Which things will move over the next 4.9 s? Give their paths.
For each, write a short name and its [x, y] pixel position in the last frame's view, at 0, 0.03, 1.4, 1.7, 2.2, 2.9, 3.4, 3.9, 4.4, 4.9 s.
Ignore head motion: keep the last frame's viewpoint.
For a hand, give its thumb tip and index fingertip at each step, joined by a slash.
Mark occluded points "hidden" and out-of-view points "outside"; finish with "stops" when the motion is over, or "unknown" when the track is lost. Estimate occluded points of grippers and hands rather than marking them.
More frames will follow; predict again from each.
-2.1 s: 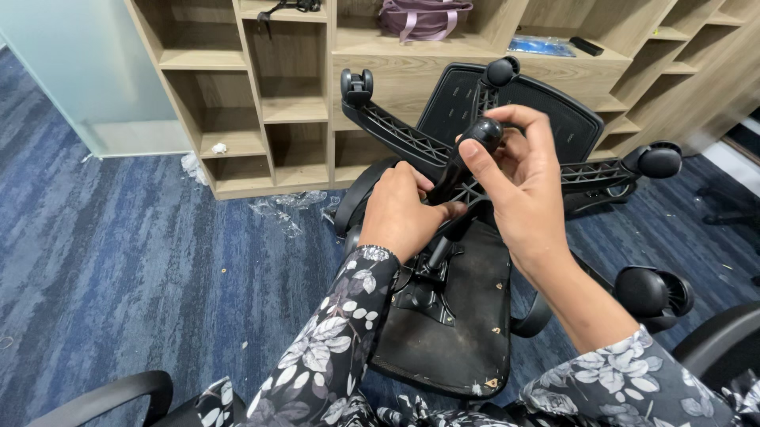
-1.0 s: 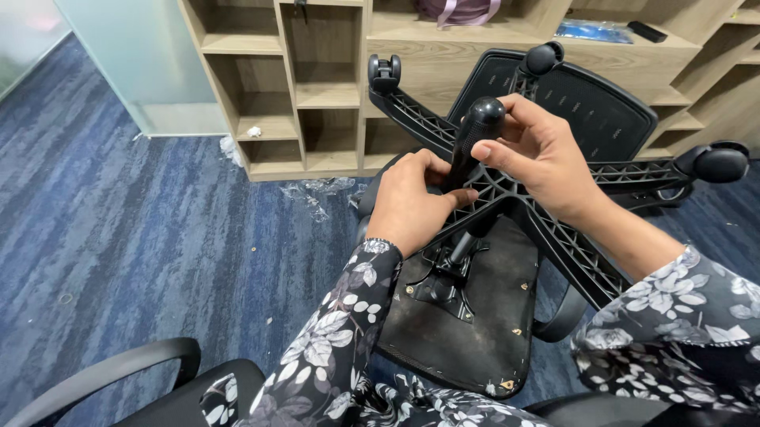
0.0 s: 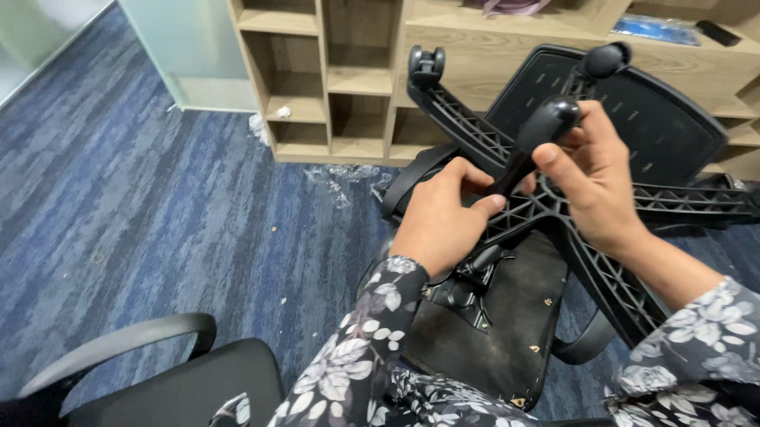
black-handled screwdriver: [524, 154] [526, 153] [519, 146] [505, 145] [495, 136] [504, 140] [510, 142] [515, 148] [492, 136] [512, 129]
left hand: [499, 201]/[484, 189] [498, 201]/[482, 188] [499, 204]/[487, 174] [506, 204]/[471, 181] [492, 185]/[491, 155] [486, 202]/[476, 176] [509, 202]/[480, 182] [501, 201]/[469, 183] [494, 179]/[483, 154] [476, 182]/[485, 163]
right hand: [542, 150]/[547, 128] [543, 150]/[544, 127] [519, 157]/[546, 86] [526, 155]/[556, 73] [513, 155]/[556, 85] [525, 147]/[546, 65] [518, 142]/[544, 75] [518, 147]/[547, 100] [502, 143]/[512, 85] [522, 131]/[525, 72]

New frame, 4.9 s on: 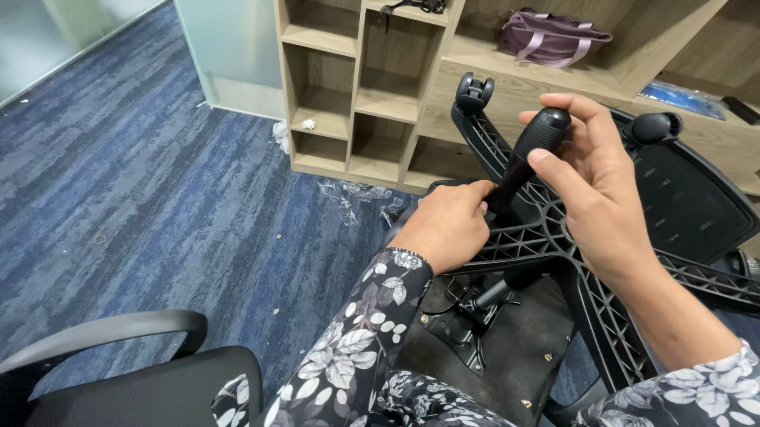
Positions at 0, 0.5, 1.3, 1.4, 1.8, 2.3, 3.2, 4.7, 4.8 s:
black-handled screwdriver: [525, 159] [525, 161] [518, 165] [513, 161] [531, 164] [538, 168] [529, 173] [536, 162] [535, 163]
left hand: [482, 206]/[495, 191] [490, 204]/[496, 181] [509, 221]/[492, 189] [507, 218]/[489, 181] [505, 198]/[504, 166] [500, 210]/[514, 172] [510, 228]/[500, 177] [497, 207]/[510, 163] [502, 207]/[513, 162]
right hand: [534, 159]/[544, 105] [537, 157]/[544, 106] [527, 149]/[555, 110] [535, 151]/[558, 101] [547, 149]/[555, 107] [571, 142]/[568, 109] [548, 167]/[563, 121] [566, 156]/[581, 106] [550, 151]/[570, 106]

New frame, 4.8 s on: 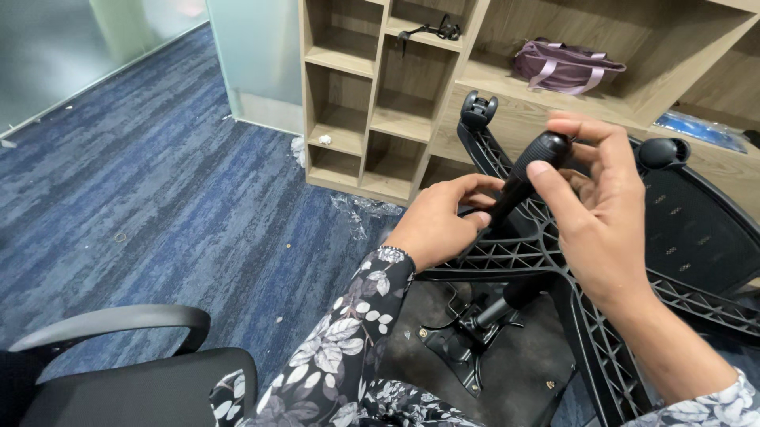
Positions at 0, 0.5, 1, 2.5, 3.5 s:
black-handled screwdriver: [524, 179] [522, 179] [530, 185] [502, 176] [514, 187]
left hand: [494, 221]/[506, 179] [501, 228]/[499, 169] [495, 227]/[501, 170] [496, 227]/[498, 192] [501, 238]/[496, 191]
right hand: [534, 167]/[553, 125] [546, 176]/[559, 130] [541, 174]/[565, 119] [535, 177]/[540, 138] [530, 163]/[554, 135]

